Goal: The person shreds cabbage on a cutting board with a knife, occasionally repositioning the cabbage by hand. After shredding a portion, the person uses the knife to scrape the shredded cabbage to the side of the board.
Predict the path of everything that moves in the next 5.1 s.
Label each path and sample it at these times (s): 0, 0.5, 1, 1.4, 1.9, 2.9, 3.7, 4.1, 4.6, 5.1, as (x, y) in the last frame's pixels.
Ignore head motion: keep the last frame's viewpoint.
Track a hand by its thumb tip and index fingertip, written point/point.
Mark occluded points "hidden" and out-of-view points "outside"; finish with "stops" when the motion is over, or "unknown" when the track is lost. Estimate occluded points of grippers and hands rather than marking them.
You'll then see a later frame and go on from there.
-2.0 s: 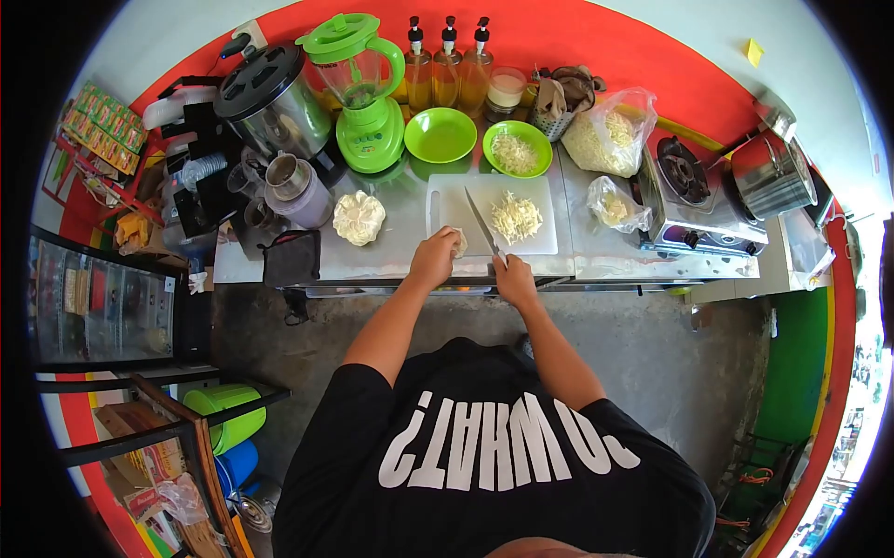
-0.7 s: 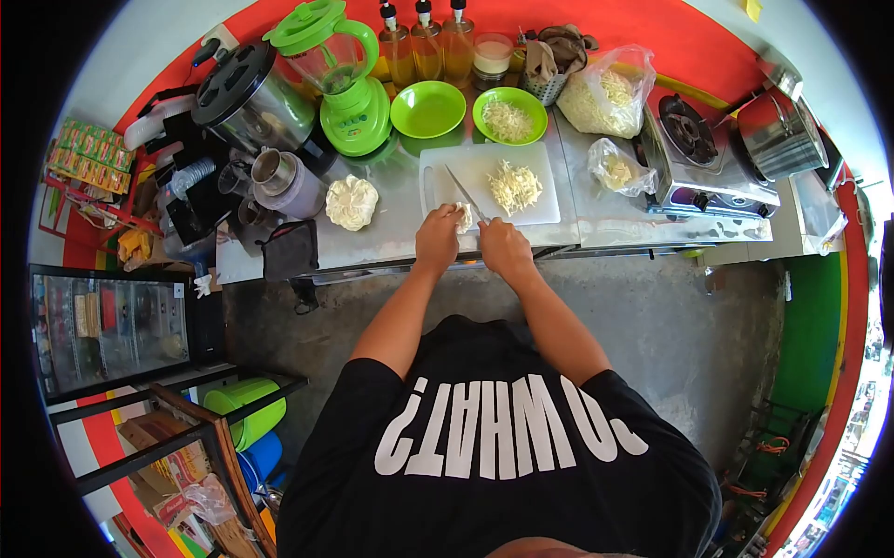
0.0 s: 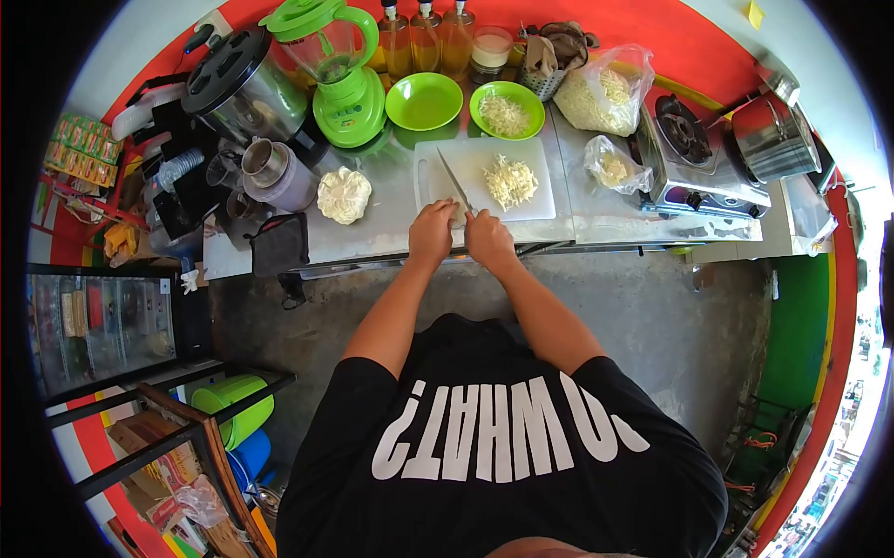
kitchen knife: (455, 183) (456, 183) (458, 193) (457, 194) (457, 189) (455, 193) (473, 187) (459, 194) (452, 182) (450, 181)
right hand: (468, 218)/(483, 226) (466, 216)/(481, 225) (465, 226)/(480, 234) (466, 228)/(481, 235) (470, 223)/(485, 232) (467, 226)/(484, 231) (486, 223)/(498, 231) (469, 228)/(486, 236) (459, 217)/(474, 226) (456, 220)/(471, 227)

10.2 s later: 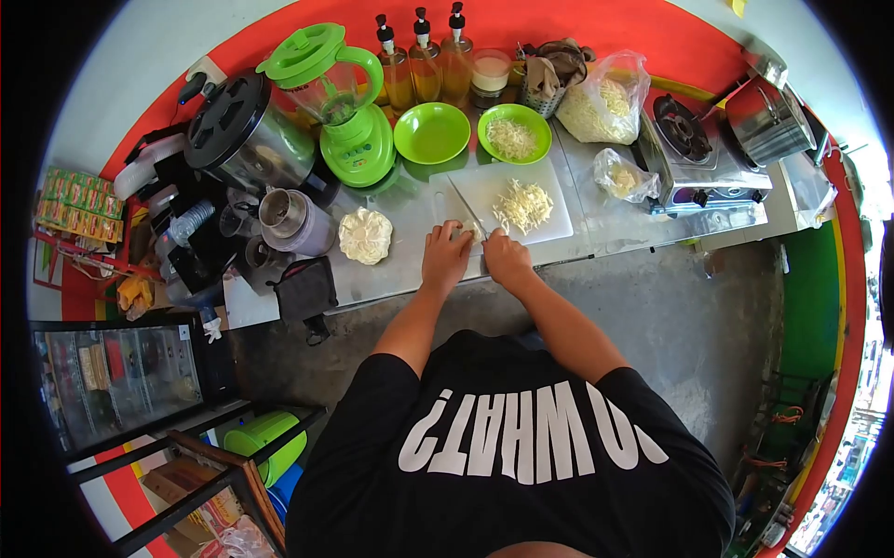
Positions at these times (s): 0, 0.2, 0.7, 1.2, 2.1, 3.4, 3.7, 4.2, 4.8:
right hand: (483, 245)/(499, 245) (484, 255)/(499, 257) (493, 260)/(502, 257) (490, 260)/(495, 250) (490, 260)/(494, 250) (486, 262)/(492, 255) (488, 263)/(493, 253) stops

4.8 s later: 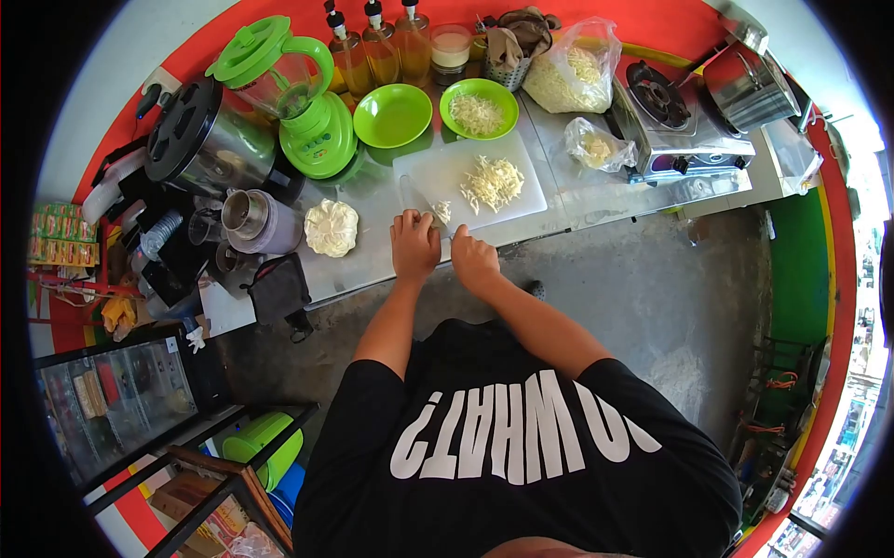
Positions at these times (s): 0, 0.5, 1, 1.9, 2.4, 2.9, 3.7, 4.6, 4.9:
kitchen knife: (433, 209) (429, 201) (425, 200) (426, 204) (426, 208) (423, 204) (420, 204) (467, 191) (448, 205)
right hand: (462, 251)/(464, 243) (463, 244)/(466, 235) (453, 238)/(456, 230) (452, 247)/(457, 235) (455, 255)/(459, 243) (453, 248)/(457, 236) (448, 233)/(451, 225) (498, 231)/(501, 224) (486, 235)/(493, 228)

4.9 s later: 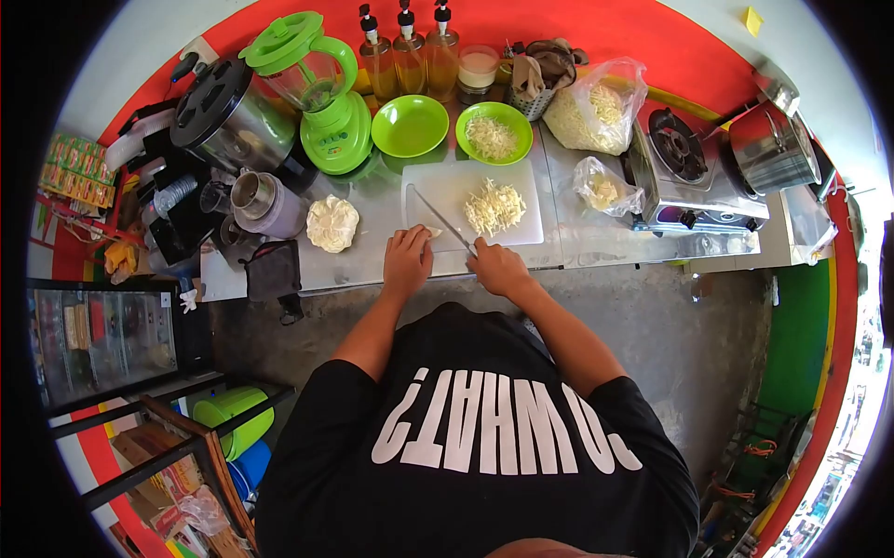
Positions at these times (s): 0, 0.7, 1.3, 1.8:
right hand: (476, 259)/(485, 253) (457, 253)/(470, 248) (463, 270)/(468, 255) (458, 270)/(463, 256)

